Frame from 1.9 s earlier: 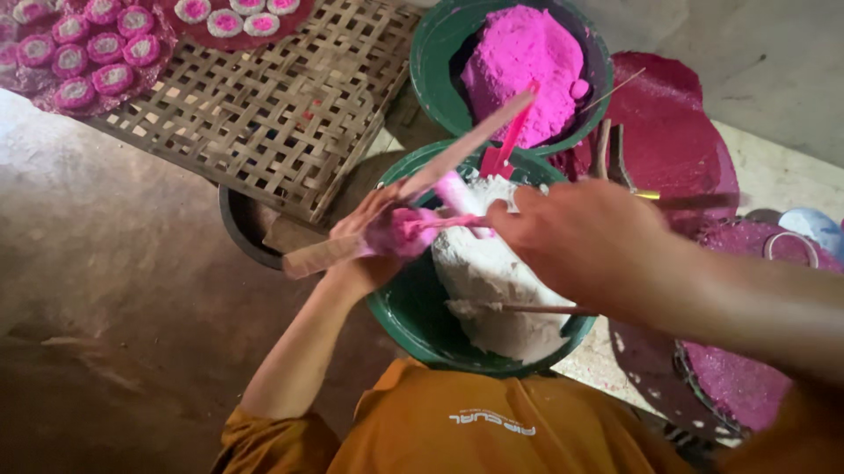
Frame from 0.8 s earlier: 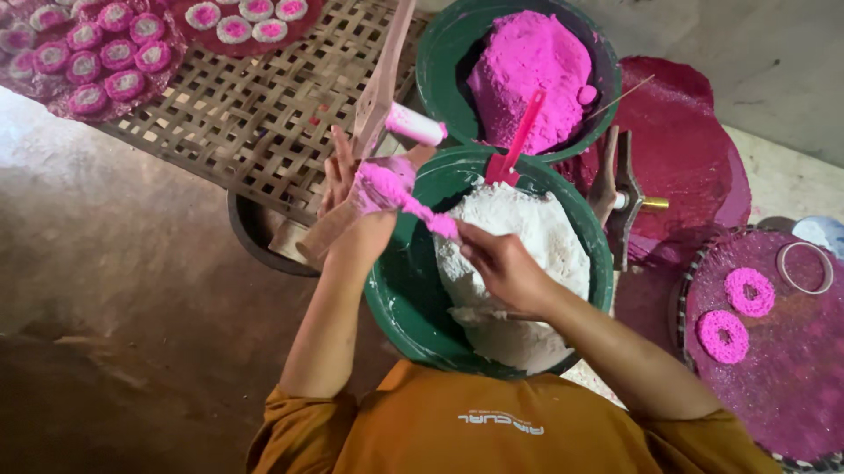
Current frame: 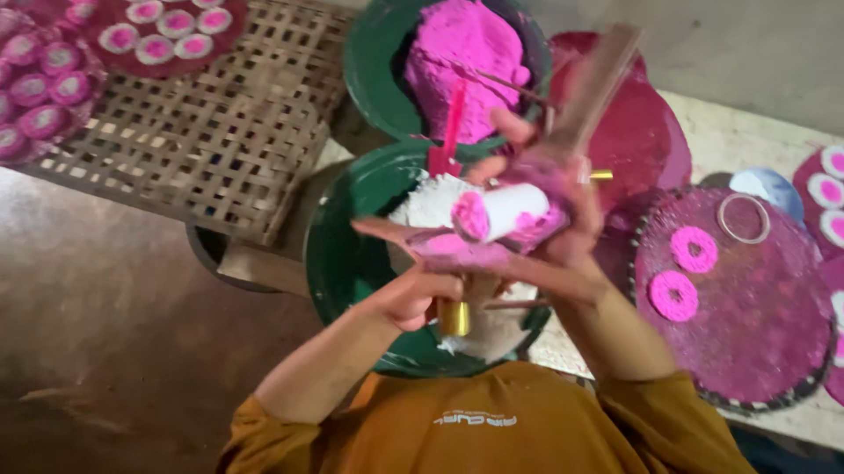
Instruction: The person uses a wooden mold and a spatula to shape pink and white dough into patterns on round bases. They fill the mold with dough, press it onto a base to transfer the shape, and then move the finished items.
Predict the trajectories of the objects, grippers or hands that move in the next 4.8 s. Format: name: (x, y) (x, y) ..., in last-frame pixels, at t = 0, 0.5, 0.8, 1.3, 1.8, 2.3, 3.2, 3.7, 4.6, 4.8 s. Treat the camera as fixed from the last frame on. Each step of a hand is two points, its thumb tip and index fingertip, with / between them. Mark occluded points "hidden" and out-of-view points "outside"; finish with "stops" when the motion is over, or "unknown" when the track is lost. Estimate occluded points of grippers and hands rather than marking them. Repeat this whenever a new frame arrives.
wooden dough press with pink-stained plunger: (494, 230) (632, 356) (714, 311) outside outside outside (826, 245) (754, 220) (751, 230) (769, 215)
round woven tray with purple mesh liner: (729, 298) (729, 298) (729, 298) (680, 281) (745, 272) (737, 261) stops
thin white ring: (744, 217) (744, 217) (744, 217) (744, 217) (744, 217) (681, 258) (717, 252) stops
left hand: (457, 294)/(482, 264) (613, 384)/(618, 357) (678, 341)/(694, 323) (648, 195)/(655, 183) (684, 307)/(672, 257) (688, 286)/(701, 221) (738, 176)/(765, 156) (650, 152)/(674, 151) (659, 151)/(682, 156) (672, 141)/(713, 144)
right hand: (564, 175)/(531, 123) (704, 399)/(738, 364) (807, 399)/(761, 310) outside outside outside outside/(825, 305) (822, 243)/(785, 292) (802, 253)/(784, 296) (824, 248)/(789, 277)

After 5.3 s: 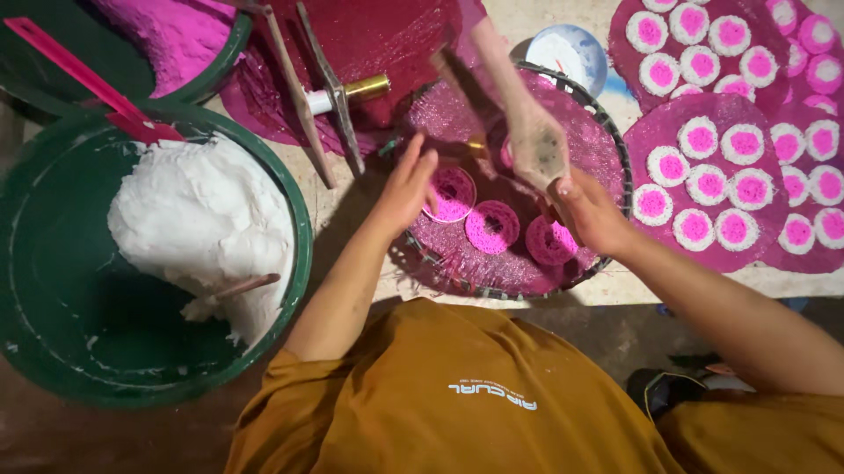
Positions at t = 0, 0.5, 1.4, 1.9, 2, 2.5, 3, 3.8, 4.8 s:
wooden dough press with pink-stained plunger: (521, 132) (603, 193) (651, 216) (665, 221) (657, 215) (637, 210) (515, 216) (494, 164) (547, 123)
thin white ring: (447, 194) (449, 191) (450, 197) (479, 130) (479, 130) (469, 182) (468, 200) (468, 200) (460, 201)
left hand: (427, 153)/(441, 146) (431, 219)/(436, 212) (454, 232)/(443, 149) (424, 139)/(404, 92) (418, 169)/(391, 121) (458, 215)/(461, 205) (403, 118)/(471, 104) (390, 94)/(412, 108) (455, 190)/(447, 128)
right hand: (564, 180)/(535, 182) (631, 266)/(565, 229) (669, 298)/(601, 252) (678, 306)/(615, 257) (674, 301)/(610, 256) (663, 288)/(597, 244) (585, 230)/(544, 261) (535, 183)/(544, 197) (591, 173)/(567, 184)

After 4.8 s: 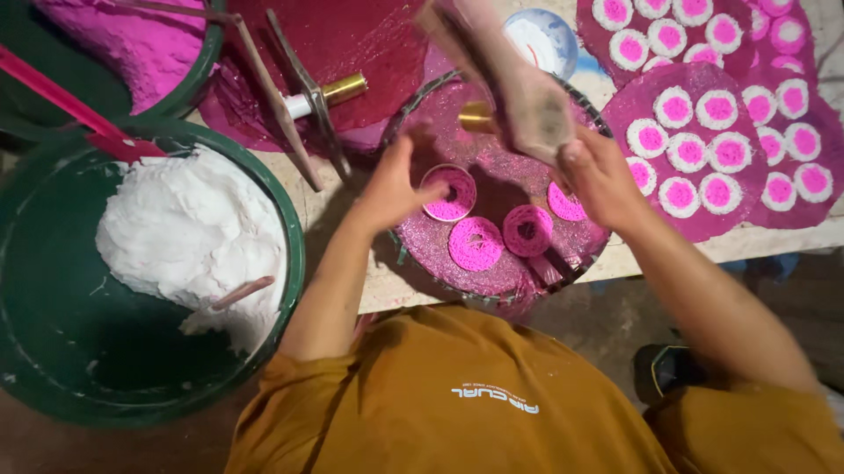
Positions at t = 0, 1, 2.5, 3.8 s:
wooden dough press with pink-stained plunger: (521, 103) (527, 303) outside outside
wooden spatula with pink dough on its tip: (178, 11) (178, 11) (149, 37) (145, 23)
thin white ring: (448, 192) (437, 146) stops
left hand: (441, 180)/(426, 121) (538, 318)/(552, 277) (17, 318)/(7, 307) outside
right hand: (569, 144)/(549, 160) (587, 355)/(612, 304) (115, 38)/(107, 9) (138, 55)/(103, 50)

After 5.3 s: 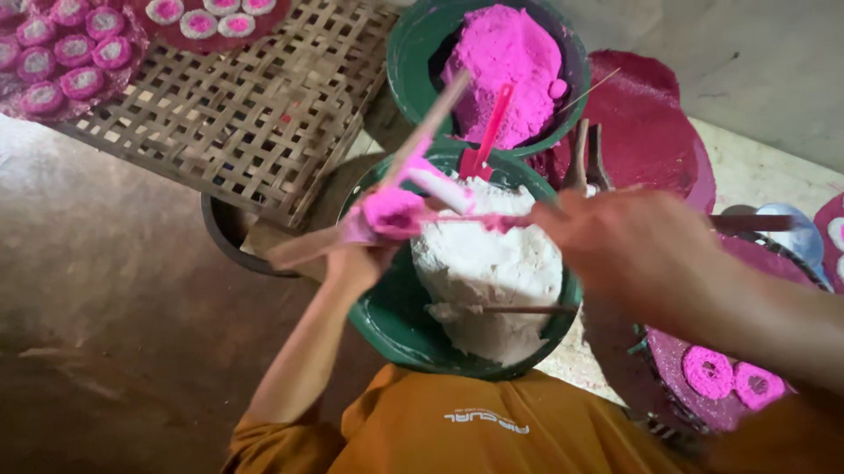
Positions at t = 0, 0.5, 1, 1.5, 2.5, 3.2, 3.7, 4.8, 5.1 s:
wooden dough press with pink-stained plunger: (393, 204) (432, 236) (428, 245) (423, 216) (394, 174) (367, 169) (594, 307) outside outside
wooden spatula with pink dough on its tip: (613, 221) (532, 233) (529, 256) (541, 220) (502, 227) (580, 95) (580, 123) stops
round woven tray with purple mesh liner: (732, 336) (732, 336) (732, 336) (732, 336) (732, 336) (732, 336) (732, 336) (727, 326) (777, 327)
left hand: (409, 237)/(399, 196) (445, 261)/(438, 219) (439, 243)/(425, 201) (431, 232)/(423, 189) (414, 190)/(392, 144) (388, 224)/(391, 196) (567, 332)/(567, 315) (666, 250)/(664, 233) (678, 330)/(700, 293)
right hand: (566, 243)/(538, 218) (493, 261)/(481, 243) (487, 272)/(468, 241) (491, 251)/(467, 217) (483, 230)/(471, 207) (543, 67)/(561, 4) (709, 354)/(719, 280) outside outside

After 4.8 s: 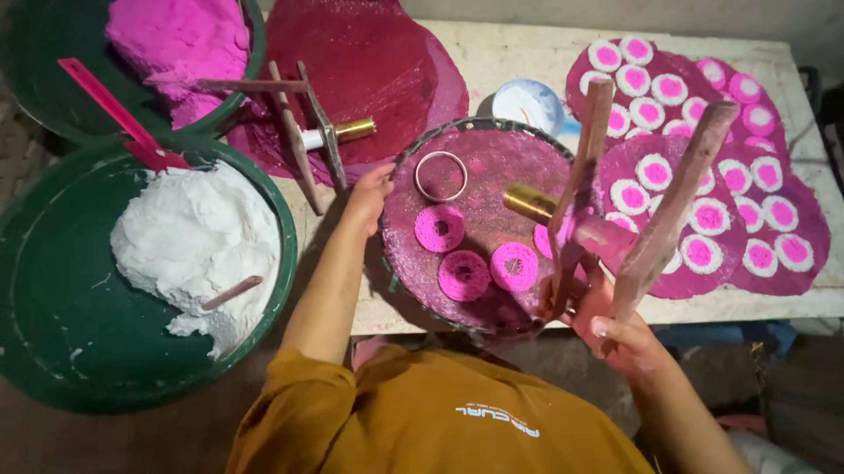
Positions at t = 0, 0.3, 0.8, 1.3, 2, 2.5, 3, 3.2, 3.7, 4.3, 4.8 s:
wooden dough press with pink-stained plunger: (604, 230) (591, 210) (489, 215) (472, 199) (440, 190) (445, 168) (463, 197) (549, 183) (617, 180) (482, 167) (451, 130)
round woven tray with purple mesh liner: (485, 226) (493, 217) (493, 203) stops
thin white ring: (440, 176) (440, 176) (440, 176) (440, 176) (440, 176) (440, 176) (440, 176) (431, 226) (451, 180) (436, 158) (436, 158)
left hand: (398, 178)/(397, 161) (406, 255)/(404, 214) (398, 177)/(417, 146) (362, 161)/(371, 121) (328, 135)/(346, 128) (341, 115)/(365, 112) (363, 138)/(400, 129) (429, 203)/(420, 151) (453, 210)/(437, 133) (374, 83)/(421, 66) (347, 81)/(365, 89)
right hand: (597, 325)/(563, 248) (585, 299)/(554, 233) (551, 259)/(498, 262) (552, 208)/(529, 243) (498, 202)/(514, 234) (488, 186)/(488, 204) (526, 213)/(526, 251) (605, 204)/(560, 236) (680, 221)/(601, 227) (543, 173)/(526, 223) (490, 134)/(501, 185)

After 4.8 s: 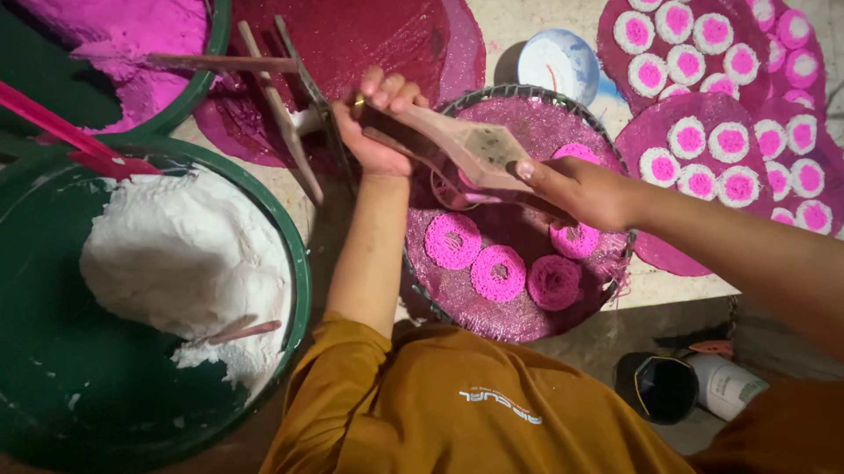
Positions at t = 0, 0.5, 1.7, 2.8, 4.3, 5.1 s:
wooden dough press with pink-stained plunger: (475, 151) (462, 134) (549, 123) (682, 235) (545, 182) (607, 159)
round woven tray with purple mesh liner: (517, 213) (517, 213) (505, 229) (517, 225) stops
thin white ring: (459, 182) (459, 182) (459, 182) (526, 216) (520, 222) (520, 222)
left hand: (343, 88)/(367, 98) (342, 61)/(365, 71) (428, 180)/(405, 134) (524, 245)/(523, 199) (458, 107)/(463, 127) (512, 150)/(513, 140)
right hand: (525, 164)/(531, 209) (511, 157)/(515, 173) (587, 180)/(555, 186) (698, 318)/(631, 295) (591, 205)/(591, 215) (658, 193)/(638, 218)

